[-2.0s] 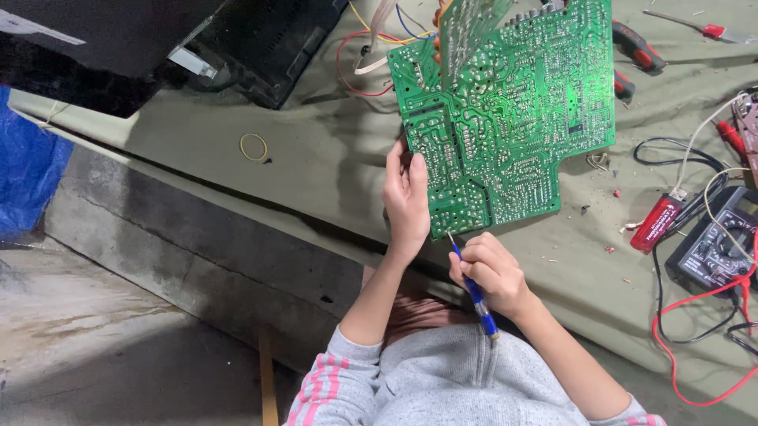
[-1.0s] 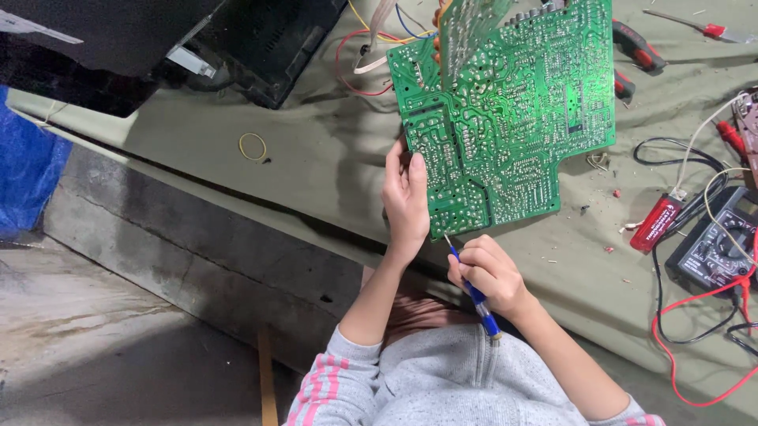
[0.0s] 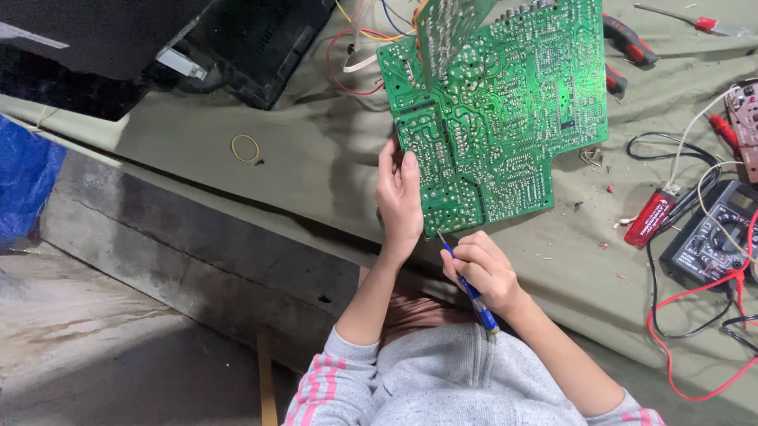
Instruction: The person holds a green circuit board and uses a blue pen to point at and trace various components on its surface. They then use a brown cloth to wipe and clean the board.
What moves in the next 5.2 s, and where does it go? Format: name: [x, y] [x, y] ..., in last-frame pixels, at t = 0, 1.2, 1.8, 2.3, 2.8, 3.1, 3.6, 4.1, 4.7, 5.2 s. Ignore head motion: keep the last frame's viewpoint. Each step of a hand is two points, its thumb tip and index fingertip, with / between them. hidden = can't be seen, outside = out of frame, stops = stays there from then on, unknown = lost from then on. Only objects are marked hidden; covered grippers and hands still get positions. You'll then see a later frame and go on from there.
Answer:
right hand: [444, 252]/[456, 266] [446, 251]/[460, 266] [447, 252]/[461, 267] [465, 255]/[475, 268] [454, 251]/[464, 264] [453, 251]/[465, 263] [458, 245]/[472, 261] [458, 242]/[472, 263] [454, 244]/[466, 261] [445, 255]/[456, 270]

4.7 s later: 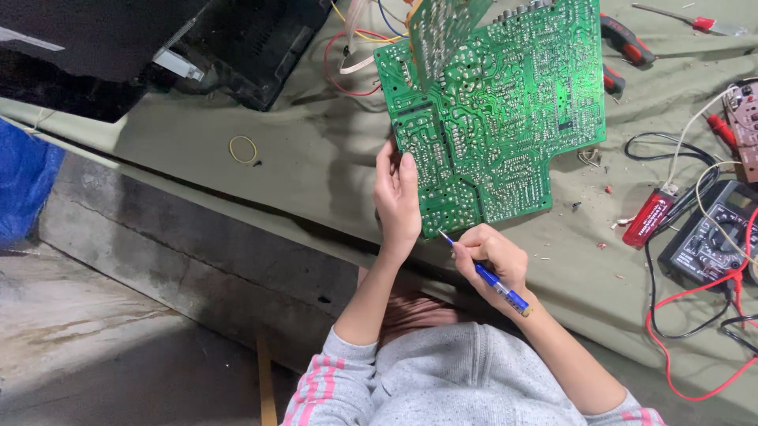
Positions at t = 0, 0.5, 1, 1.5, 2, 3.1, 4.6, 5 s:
right hand: [452, 246]/[464, 262] [443, 256]/[454, 271] [436, 255]/[445, 272] [437, 256]/[444, 271] [440, 259]/[446, 275] [455, 247]/[470, 265] [464, 231]/[474, 254] [458, 235]/[470, 255]

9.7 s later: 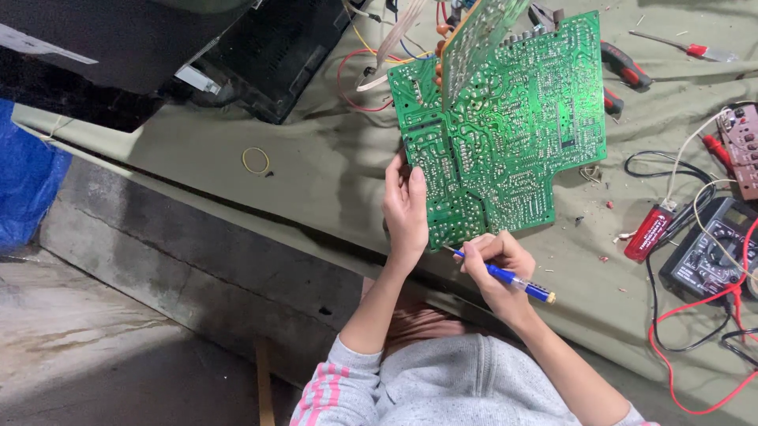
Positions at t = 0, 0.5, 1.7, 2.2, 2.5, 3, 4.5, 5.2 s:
right hand: [465, 243]/[476, 266] [464, 244]/[475, 267] [468, 245]/[478, 267] [469, 245]/[478, 268] [466, 244]/[478, 267] [469, 245]/[479, 266] [492, 237]/[501, 261] [527, 229]/[537, 254]

